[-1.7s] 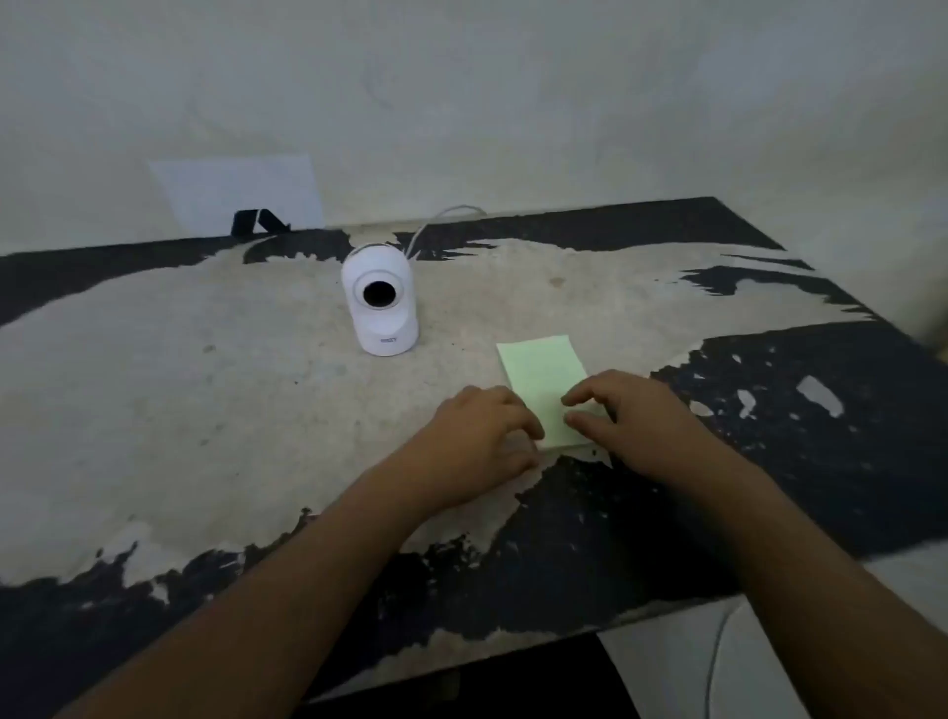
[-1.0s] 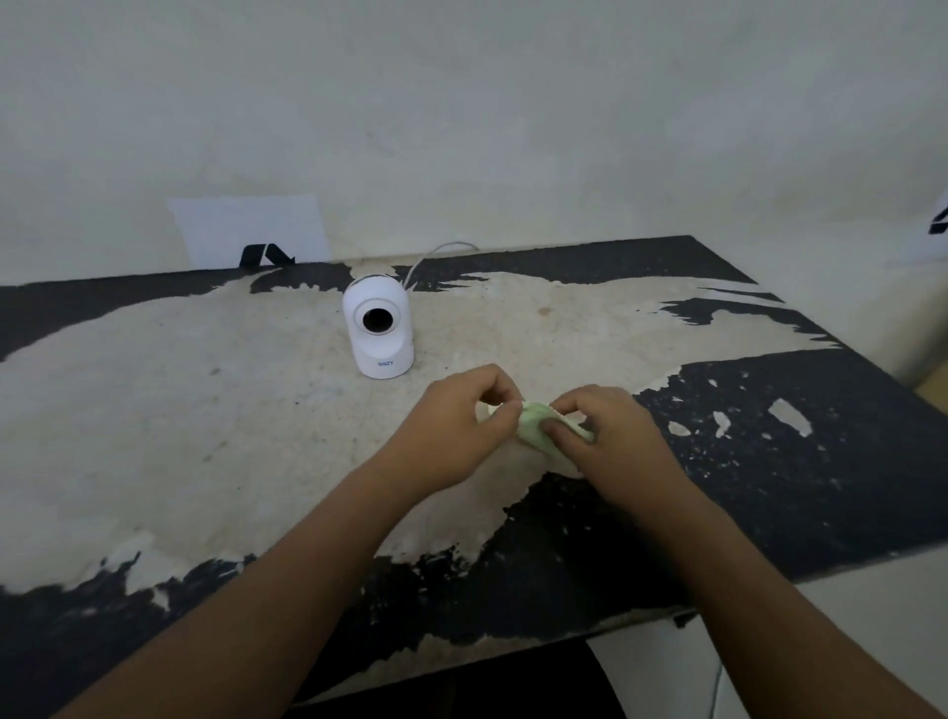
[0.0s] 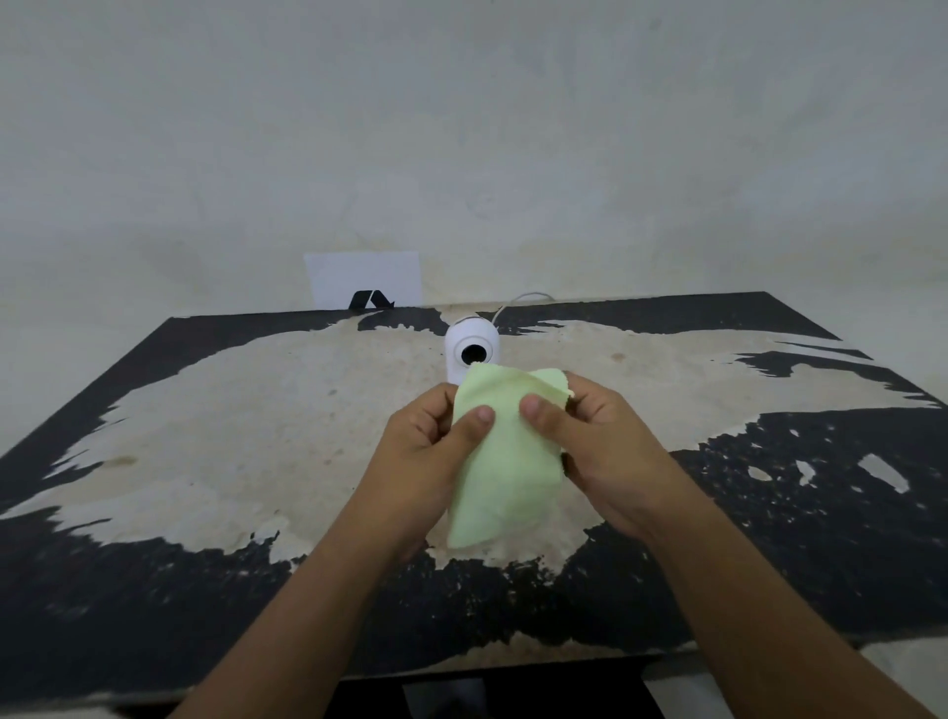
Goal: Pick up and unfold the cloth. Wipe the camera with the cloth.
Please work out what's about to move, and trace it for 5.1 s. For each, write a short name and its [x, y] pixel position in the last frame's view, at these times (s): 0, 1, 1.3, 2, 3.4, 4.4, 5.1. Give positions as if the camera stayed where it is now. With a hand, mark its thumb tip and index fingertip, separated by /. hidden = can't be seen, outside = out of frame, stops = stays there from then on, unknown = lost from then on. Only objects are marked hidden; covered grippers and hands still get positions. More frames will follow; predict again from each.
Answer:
light green cloth: [507, 455] [485, 446] [490, 412] [503, 365] [501, 366] [409, 377] [447, 339]
left hand: [485, 406]/[498, 411] [461, 417]/[469, 410] [470, 381]/[476, 368] [480, 388]/[450, 349] [481, 394]/[448, 350] [395, 359]/[410, 374] [464, 353]/[463, 324]
right hand: [521, 414]/[501, 400] [525, 403]/[493, 378] [491, 407]/[489, 400] [476, 364]/[490, 332] [493, 376]/[497, 346] [500, 330]/[494, 316] [491, 328]/[485, 319]

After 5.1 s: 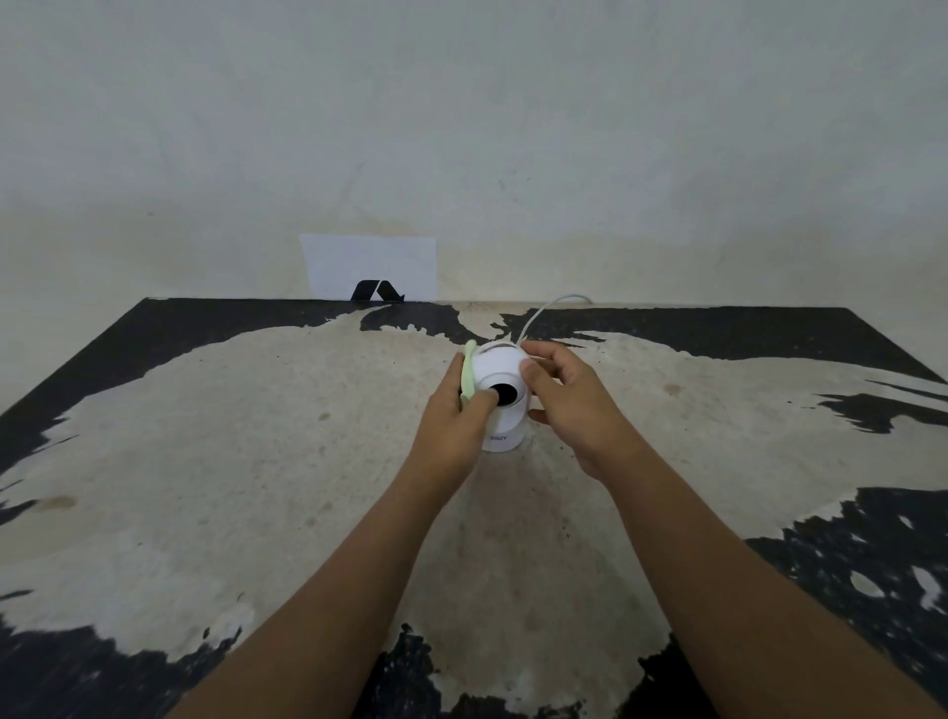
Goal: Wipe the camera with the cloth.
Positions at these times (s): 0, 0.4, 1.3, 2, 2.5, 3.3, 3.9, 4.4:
light green cloth: [468, 369] [471, 371] [489, 480] [513, 439] [546, 286] [479, 346] [463, 361] [466, 366]
left hand: [490, 393]/[491, 354] [475, 404]/[483, 348] [468, 468]/[502, 466] [460, 419]/[461, 408] [515, 446]/[467, 371] [500, 431]/[466, 384] [494, 427]/[470, 386] [481, 420]/[470, 392]
right hand: [526, 360]/[519, 343] [527, 362]/[518, 345] [531, 368]/[521, 346] [523, 431]/[528, 436] [559, 274]/[558, 276] [457, 349]/[473, 348] [440, 369]/[469, 341] [429, 390]/[458, 350]

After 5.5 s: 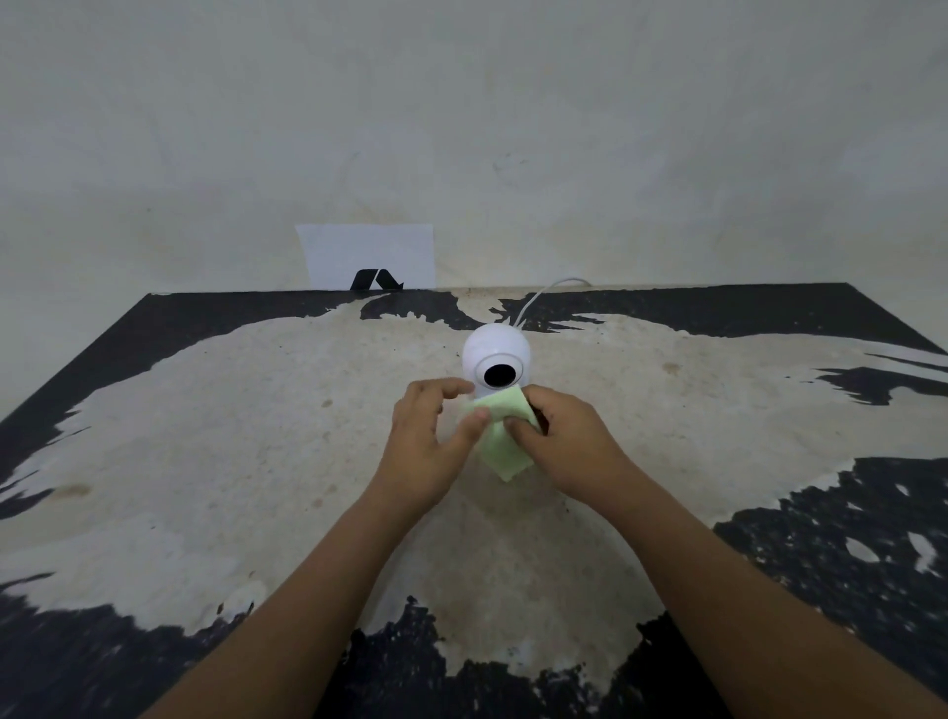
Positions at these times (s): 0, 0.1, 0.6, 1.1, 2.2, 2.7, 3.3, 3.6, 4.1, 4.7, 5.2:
light green cloth: [504, 431] [501, 432] [493, 400] [529, 396] [523, 410] [510, 419] [468, 413] [473, 424] [486, 434] [535, 409] [516, 375]
left hand: [483, 418]/[476, 401] [487, 431]/[480, 422] [477, 387]/[463, 386] [528, 381]/[466, 355] [528, 386]/[469, 366] [508, 421]/[468, 360] [463, 347]/[464, 393] [478, 352]/[473, 388] [478, 354]/[469, 390] [479, 353]/[480, 383] [502, 391]/[461, 322]
right hand: [511, 420]/[502, 420] [505, 416]/[497, 416] [516, 330]/[502, 319] [518, 332]/[505, 321] [521, 334]/[507, 321] [506, 441]/[530, 348] [460, 401]/[524, 367] [481, 418]/[515, 368] [488, 426]/[520, 368] [553, 404]/[548, 408] [520, 359]/[515, 359]

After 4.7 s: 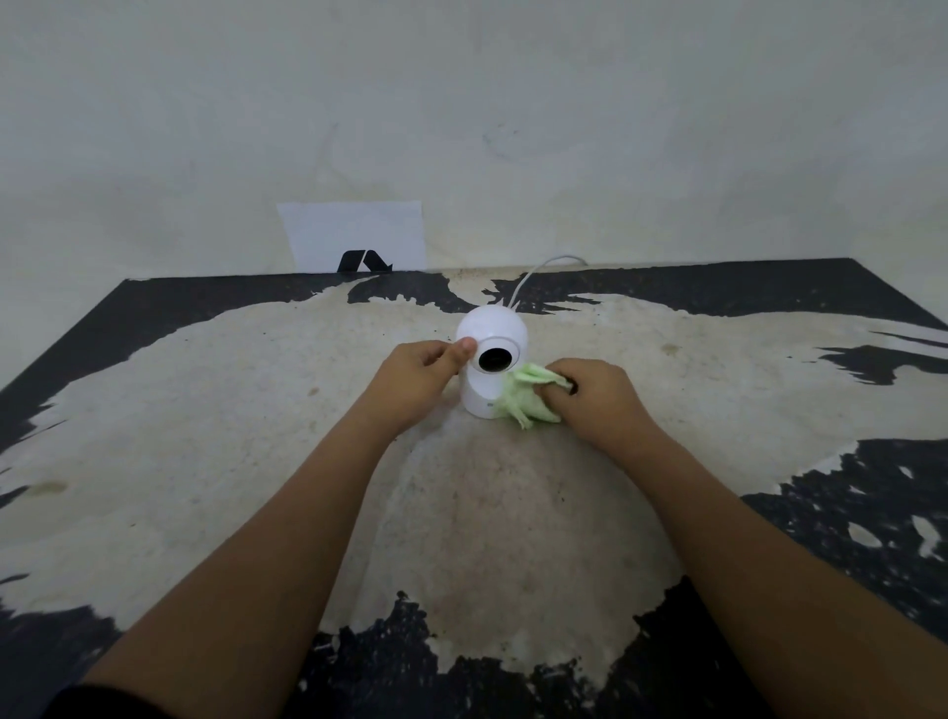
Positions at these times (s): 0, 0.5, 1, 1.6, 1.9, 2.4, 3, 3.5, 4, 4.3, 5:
light green cloth: [529, 394] [508, 360] [488, 366] [516, 357] [502, 386] [512, 359] [482, 352] [488, 391] [409, 294] [467, 326] [463, 372]
left hand: [470, 337]/[472, 368] [494, 377]/[450, 305] [481, 358]/[473, 322] [524, 356]/[471, 329] [493, 367]/[466, 324] [518, 356]/[471, 325] [474, 350]/[466, 330] [482, 378]/[471, 389] [397, 299]/[396, 307] [475, 335]/[473, 315] [460, 268]/[512, 322]
right hand: [547, 389]/[542, 394] [512, 344]/[507, 344] [499, 314]/[498, 302] [523, 310]/[502, 310] [526, 313]/[505, 308] [526, 324]/[503, 308] [527, 322]/[505, 309] [516, 359]/[525, 326] [503, 350]/[516, 306] [502, 358]/[514, 305] [501, 336]/[515, 308]

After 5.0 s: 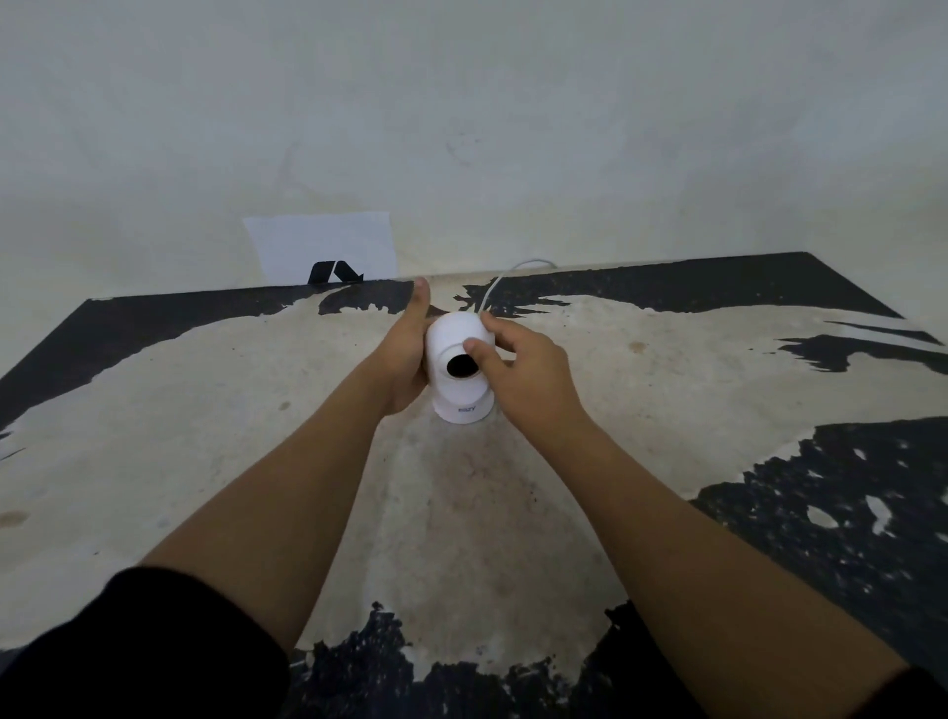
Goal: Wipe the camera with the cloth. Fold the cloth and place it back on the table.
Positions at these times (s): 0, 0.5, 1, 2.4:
light green cloth: [432, 379] [431, 408] [452, 460] [670, 450]
left hand: [424, 276]/[480, 327] [428, 376]/[449, 365] [430, 435]/[446, 430] [637, 481]/[657, 502]
right hand: [467, 342]/[482, 314] [471, 341]/[483, 315] [499, 368]/[504, 337] [667, 374]/[657, 376]

